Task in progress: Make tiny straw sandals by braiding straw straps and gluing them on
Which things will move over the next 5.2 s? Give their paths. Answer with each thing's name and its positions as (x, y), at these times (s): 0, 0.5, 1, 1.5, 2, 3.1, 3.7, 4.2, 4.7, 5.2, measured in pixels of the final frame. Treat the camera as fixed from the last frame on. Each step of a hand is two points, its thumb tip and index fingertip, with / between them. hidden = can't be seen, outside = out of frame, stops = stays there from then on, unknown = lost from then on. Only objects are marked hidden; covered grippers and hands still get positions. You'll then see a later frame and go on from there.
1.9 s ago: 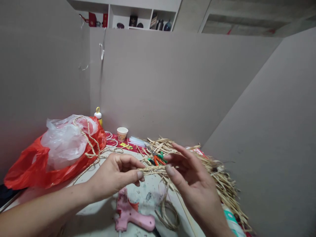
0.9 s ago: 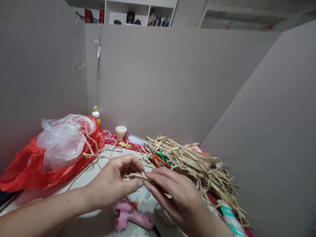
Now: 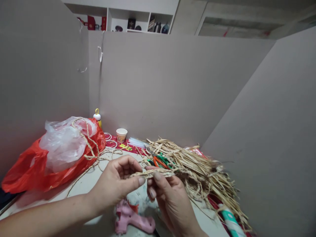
woven straw sole with trailing braid: (151, 174) (152, 178) (156, 178) (156, 176) (157, 175) (123, 218) (128, 143) (133, 147) (135, 148) (128, 165)
left hand: (148, 181)/(140, 174) (151, 181)/(144, 200) (147, 169)/(149, 190) (152, 184)/(150, 191) (135, 155)/(130, 163) (140, 191)/(140, 193) (105, 149)/(119, 154) (119, 147)/(125, 150) (122, 147)/(121, 151) (127, 166)/(128, 172)
right hand: (155, 171)/(147, 169) (153, 177)/(144, 174) (159, 175)/(149, 173) (160, 171)/(150, 168) (160, 172)/(149, 169) (118, 201)/(119, 226) (125, 136)/(120, 135) (137, 143)/(132, 140) (149, 144)/(150, 132) (128, 171)/(124, 177)

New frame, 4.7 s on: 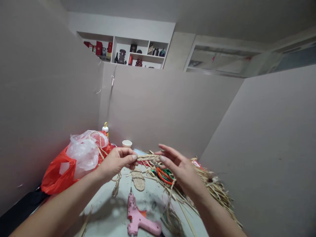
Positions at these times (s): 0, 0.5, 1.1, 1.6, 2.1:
woven straw sole with trailing braid: (148, 158) (144, 171) (152, 181) (152, 182) (155, 185)
left hand: (140, 157)/(137, 161) (145, 171)/(145, 176) (143, 163)/(145, 163) (144, 168)/(149, 166) (146, 169)/(150, 162)
right hand: (159, 155)/(157, 146) (145, 176)/(142, 179) (145, 174)/(148, 183) (149, 170)/(151, 178) (150, 172)/(148, 169)

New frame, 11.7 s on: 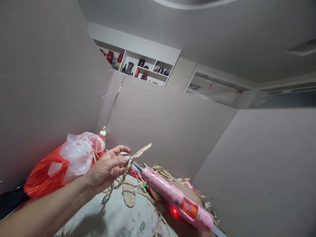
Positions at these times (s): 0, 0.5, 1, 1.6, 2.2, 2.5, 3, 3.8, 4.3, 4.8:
woven straw sole with trailing braid: (141, 152) (143, 155) (142, 155) (137, 150) (139, 159) (147, 180) (153, 217) (159, 211) (161, 220) (156, 219)
pink hot glue gun: (175, 199) (174, 197) (174, 196) (175, 198) (155, 225) (152, 224) stops
left hand: (131, 159)/(128, 152) (133, 161)/(129, 155) (133, 161)/(130, 155) (129, 156)/(126, 151) (133, 162)/(130, 157) (141, 183)/(139, 174) (147, 214)/(143, 197) (148, 202)/(151, 201) (147, 197)/(153, 199) (147, 198)/(157, 199)
right hand: (152, 200)/(146, 192) (151, 199)/(144, 187) (153, 197)/(145, 182) (149, 203)/(141, 185) (162, 231)/(161, 221) (168, 184)/(165, 187) (156, 224)/(151, 226) (156, 218)/(155, 223) (152, 208)/(155, 215) (151, 204)/(154, 213)

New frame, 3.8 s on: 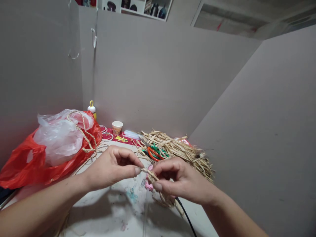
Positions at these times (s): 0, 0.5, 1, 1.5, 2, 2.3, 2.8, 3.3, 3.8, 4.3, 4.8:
woven straw sole with trailing braid: (154, 179) (156, 187) (151, 188) (147, 179) (144, 177) (142, 171) (142, 159) (146, 175) (145, 175) (147, 172) (139, 187)
left hand: (141, 173)/(144, 172) (140, 168)/(147, 169) (139, 170)/(150, 169) (140, 174)/(150, 167) (145, 179)/(152, 168) (144, 176)/(152, 166) (137, 169)/(145, 162) (141, 180)/(153, 173) (138, 183)/(150, 176) (144, 176)/(142, 180) (151, 179)/(140, 176)
right hand: (152, 186)/(151, 189) (146, 178)/(151, 181) (145, 174)/(149, 181) (147, 165)/(145, 173) (148, 162)/(148, 171) (148, 160)/(146, 167) (144, 160)/(141, 171) (162, 179)/(155, 156) (165, 185)/(153, 156) (149, 176)/(144, 175) (150, 176)/(145, 178)

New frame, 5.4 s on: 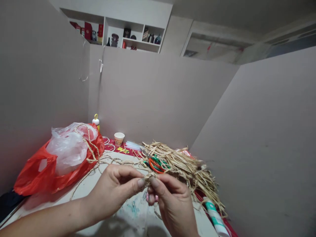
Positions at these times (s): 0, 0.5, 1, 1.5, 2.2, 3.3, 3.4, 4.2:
woven straw sole with trailing braid: (149, 179) (150, 177) (149, 179) (153, 186) (151, 183) (145, 178) (144, 180) (139, 161)
left hand: (151, 181)/(155, 192) (151, 184)/(155, 191) (147, 181)/(149, 185) (151, 190)/(152, 193) (154, 190)/(150, 188) (145, 190)/(152, 171) (146, 189)/(153, 172) (136, 170)/(140, 166)
right hand: (152, 179)/(150, 184) (152, 178)/(150, 183) (166, 176)/(153, 167) (160, 181)/(155, 183) (151, 192)/(150, 184) (150, 180)/(150, 183) (150, 180)/(150, 186) (169, 184)/(152, 187)

